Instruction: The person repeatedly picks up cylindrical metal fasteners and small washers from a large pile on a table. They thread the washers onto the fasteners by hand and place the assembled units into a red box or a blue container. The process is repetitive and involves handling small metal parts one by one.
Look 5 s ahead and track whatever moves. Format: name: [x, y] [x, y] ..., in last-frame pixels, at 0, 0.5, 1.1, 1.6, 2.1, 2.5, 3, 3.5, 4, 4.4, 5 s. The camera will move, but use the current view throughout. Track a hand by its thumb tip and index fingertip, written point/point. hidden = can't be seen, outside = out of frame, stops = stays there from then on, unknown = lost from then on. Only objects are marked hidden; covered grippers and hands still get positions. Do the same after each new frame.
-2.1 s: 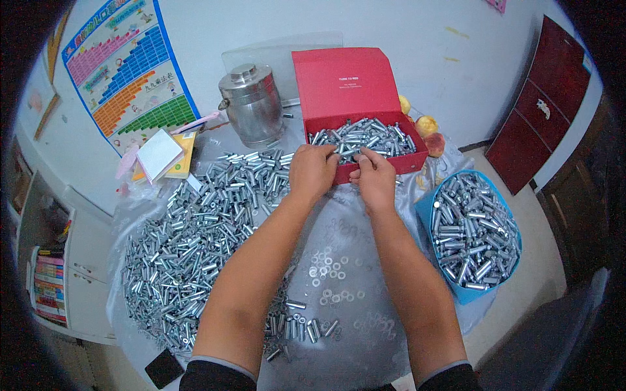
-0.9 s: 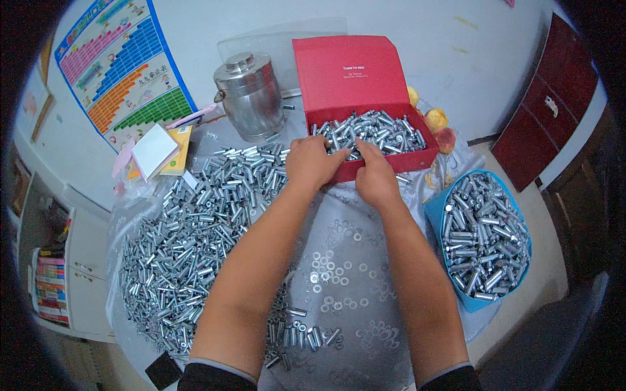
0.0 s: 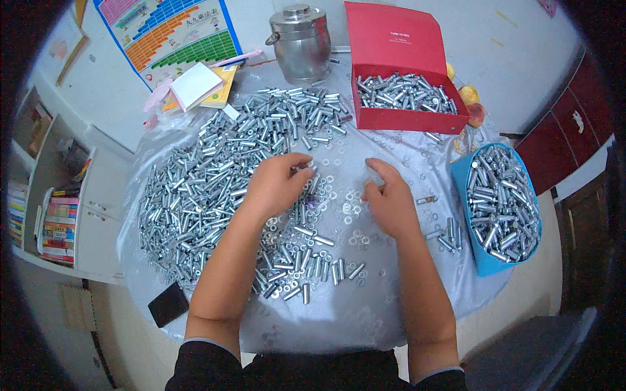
threaded metal bolt: hidden hidden hidden [289, 227] [302, 219] [305, 223] [304, 221] [308, 220] [305, 219] [312, 221] [312, 220]
cylindrical metal sleeve: hidden hidden hidden [337, 206] [326, 210] [317, 219] [310, 220] [312, 219] [308, 217] [315, 220] [315, 219]
flat metal washer: hidden hidden hidden hidden hidden hidden hidden hidden [350, 213] [338, 213] [326, 217]
left hand: [310, 172]/[306, 162] [296, 210]/[289, 206] [291, 221]/[284, 220] [299, 227]/[293, 227] [292, 230]/[293, 221] [296, 232]/[298, 222] [307, 229]/[309, 214] [301, 225]/[305, 218] [298, 223]/[301, 216] [301, 224]/[307, 217] [300, 224]/[307, 216]
right hand: [370, 183]/[370, 164] [363, 204]/[360, 193] [314, 224]/[312, 210] [334, 216]/[331, 202] [336, 208]/[333, 208] [329, 216]/[324, 211] [323, 224]/[318, 215] [349, 208]/[353, 209] [355, 221]/[356, 212] [340, 217]/[341, 214] [333, 219]/[331, 213]

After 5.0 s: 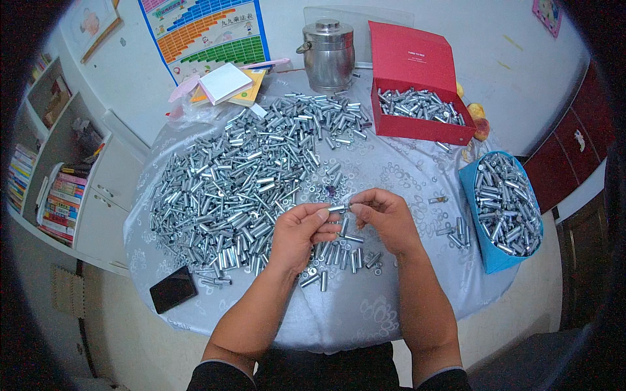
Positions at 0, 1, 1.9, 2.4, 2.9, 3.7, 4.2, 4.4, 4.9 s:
flat metal washer: [348, 206] [343, 203] [343, 203] [345, 205] [344, 203] [338, 201] stops
right hand: [355, 208]/[353, 204] [364, 215]/[365, 211] [355, 206]/[353, 199] [357, 203]/[354, 197] [349, 209]/[348, 205] [347, 249]/[344, 242] [353, 223]/[357, 218] [349, 227]/[350, 217] [346, 236]/[349, 227]

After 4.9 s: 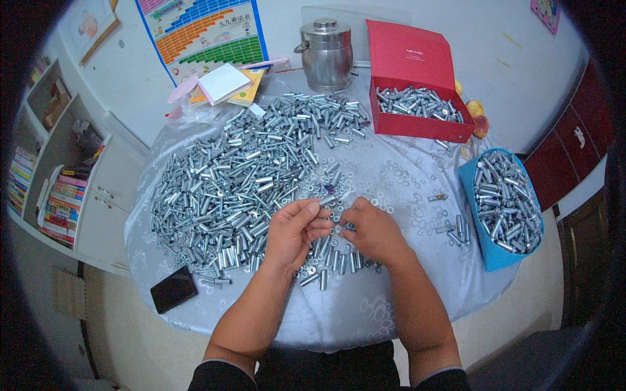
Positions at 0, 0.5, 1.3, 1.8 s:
small metal nut: [341, 228] [349, 200] stops
right hand: [346, 235]/[349, 225] [351, 209]/[352, 198] [349, 209]/[348, 202] [353, 195]/[350, 211]

